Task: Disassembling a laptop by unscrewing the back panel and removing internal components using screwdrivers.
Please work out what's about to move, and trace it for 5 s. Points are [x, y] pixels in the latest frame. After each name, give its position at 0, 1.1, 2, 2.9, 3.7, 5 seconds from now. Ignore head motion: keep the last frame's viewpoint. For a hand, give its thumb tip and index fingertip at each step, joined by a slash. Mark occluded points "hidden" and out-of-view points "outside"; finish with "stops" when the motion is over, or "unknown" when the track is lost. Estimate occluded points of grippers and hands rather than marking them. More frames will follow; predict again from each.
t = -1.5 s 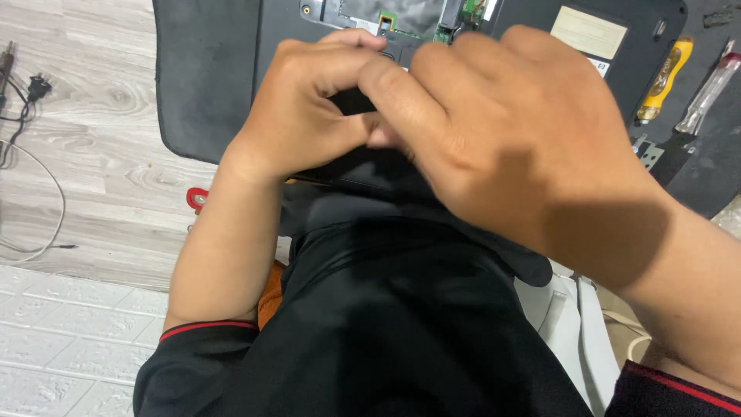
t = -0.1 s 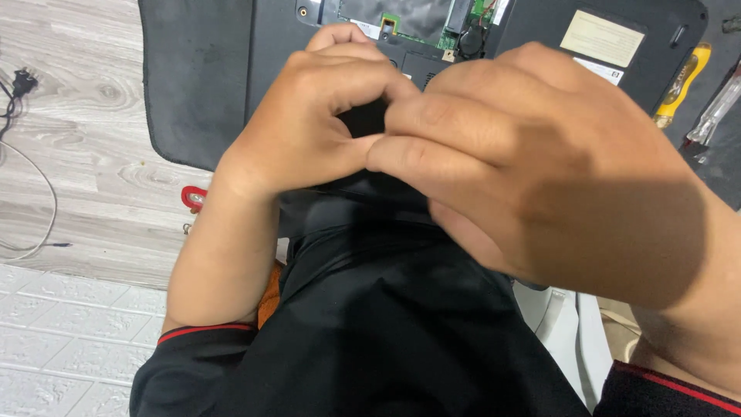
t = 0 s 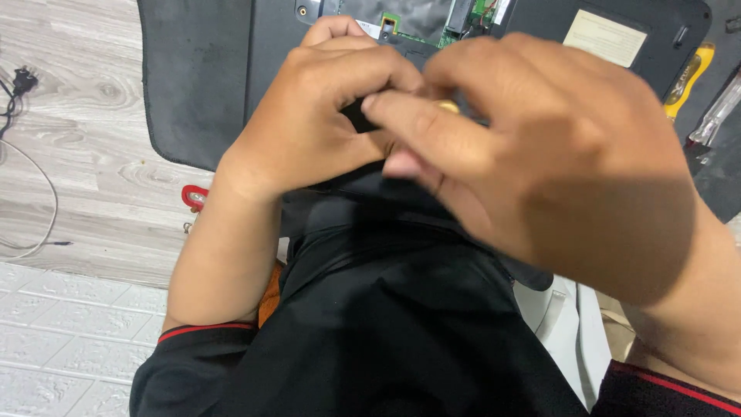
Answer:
translucent yellow-green screwdriver: [442, 110] hidden hidden [422, 118] [438, 126] hidden
left hand: [430, 129]/[413, 111] [417, 143]/[419, 114] [422, 136]/[409, 127] [409, 123]/[418, 96] [313, 56]/[331, 58] [425, 134]/[415, 115]
right hand: [395, 131]/[375, 98] [420, 138]/[402, 129] [469, 163]/[408, 174] [432, 112]/[418, 106] [481, 119]/[456, 144] [391, 144]/[411, 108]

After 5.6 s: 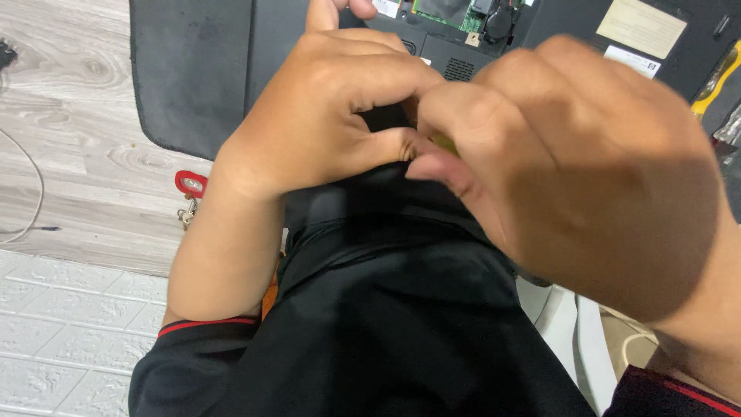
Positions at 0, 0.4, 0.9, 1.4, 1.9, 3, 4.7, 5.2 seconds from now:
translucent yellow-green screwdriver: [443, 141] [445, 137] [448, 130] [445, 131] [442, 132] [469, 149] hidden hidden
left hand: [452, 144]/[440, 121] [418, 114]/[437, 138] [434, 132]/[441, 127] [431, 114]/[440, 125] [431, 128]/[460, 113] [336, 73]/[330, 31] [404, 66]/[447, 53] outside
right hand: [419, 144]/[444, 117] [463, 173]/[416, 177] [466, 140]/[438, 140] [459, 142]/[415, 140] [506, 140]/[472, 165] [489, 189]/[512, 181] unknown

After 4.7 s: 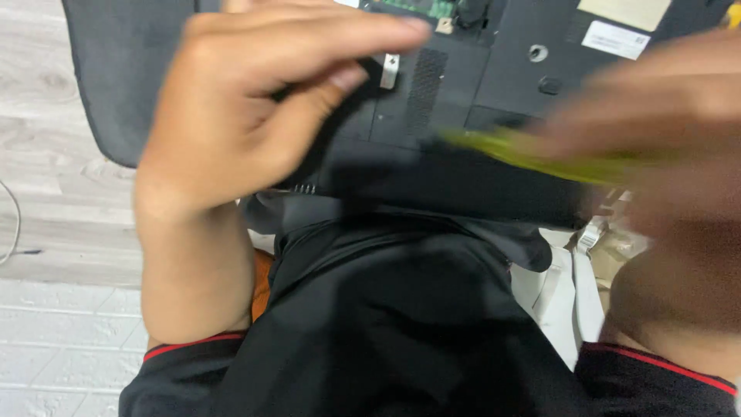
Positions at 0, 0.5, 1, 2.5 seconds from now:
clear and red tester screwdriver: [736, 84] [736, 84] [736, 84] outside
left hand: [358, 59]/[406, 39] outside outside [325, 21]/outside

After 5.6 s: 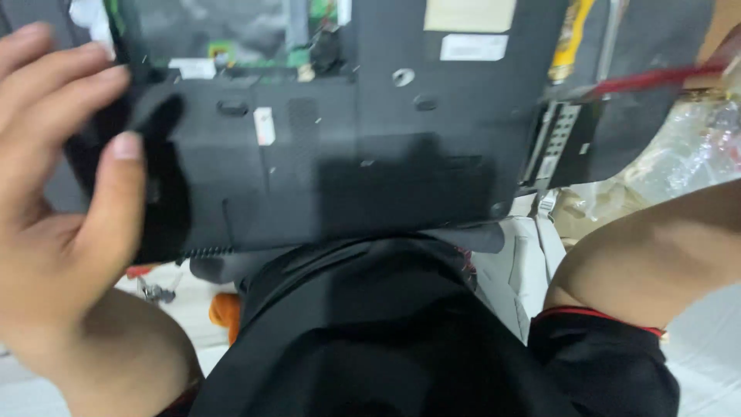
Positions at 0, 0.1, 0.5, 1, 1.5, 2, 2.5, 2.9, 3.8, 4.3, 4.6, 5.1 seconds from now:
clear and red tester screwdriver: hidden [723, 59] [626, 47] [623, 42] [616, 37] stops
flat metal pry tool: [609, 41] [609, 41] [609, 41] [609, 41] [601, 17] [691, 21] outside outside [630, 95] [551, 60] stops
yellow screwdriver handle: [570, 35] [570, 35] [570, 35] [570, 35] [570, 35] [570, 35] [598, 57] [620, 74] [517, 197] [337, 166] [360, 165] [375, 176]
thin metal screwdriver shaft: hidden hidden [648, 2] [648, 2] [648, 2] [648, 2] [648, 2] [648, 2] [648, 2] [648, 2] outside [670, 48]
left hand: [121, 130]/[124, 82] [107, 128]/[103, 77] [112, 109]/[103, 67] [120, 108]/[107, 68] [127, 109]/[116, 68] [213, 93]/[228, 39] [534, 53]/[540, 67] [623, 70]/[617, 69] [531, 203]/[530, 180] [344, 174]/[360, 151] [364, 174]/[382, 152] [378, 183]/[395, 160]

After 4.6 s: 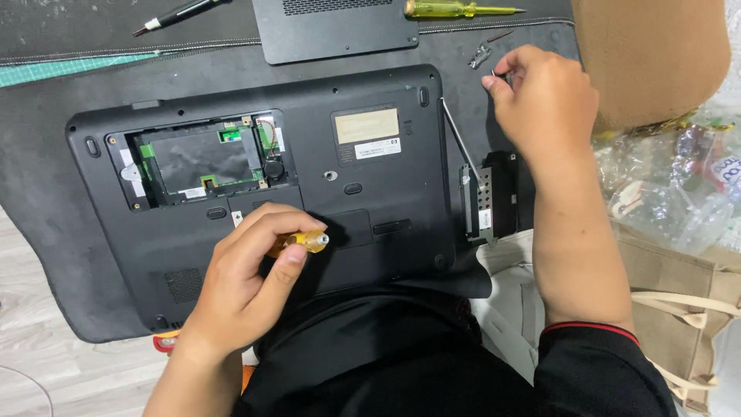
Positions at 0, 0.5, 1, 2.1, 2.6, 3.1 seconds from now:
yellow screwdriver handle: [301, 242] [310, 248] [366, 286] [353, 300] [336, 308] [319, 249]
thin metal screwdriver shaft: [496, 76] [482, 145] [453, 294] [405, 303] [309, 242] [187, 294]
left hand: [298, 248]/[319, 231] [306, 252]/[328, 235] [367, 292]/[387, 268] [359, 310]/[380, 295] [322, 302]/[346, 288] [147, 297]/[162, 290]
right hand: [491, 81]/[501, 76] [487, 84]/[487, 85] [532, 279]/[540, 276] [414, 297]/[418, 313] [364, 335]/[343, 352] [345, 263]/[344, 230]

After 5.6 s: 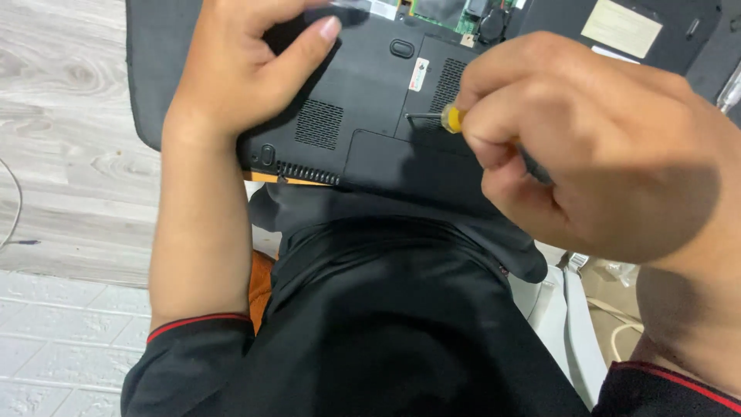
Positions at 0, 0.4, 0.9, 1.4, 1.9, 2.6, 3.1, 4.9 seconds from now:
black laptop: [472, 60] [472, 60] [472, 60] [472, 60] [472, 60] [470, 69] [471, 83] [506, 150]
yellow screwdriver handle: [459, 119] [477, 156] [519, 159] [737, 89] outside [703, 67] outside outside
thin metal screwdriver shaft: [425, 116] [417, 136] [580, 60] [685, 12] outside outside outside outside
left hand: [331, 20]/[330, 19] [308, 25]/[360, 15] [377, 49]/[444, 36] [337, 10]/outside outside outside outside [281, 260]/[258, 129]
right hand: [514, 124]/[498, 154] [461, 147]/[465, 188] [438, 147]/[491, 123] [455, 224]/[468, 213] outside [683, 112]/[661, 118] [601, 55]/[606, 20] unknown

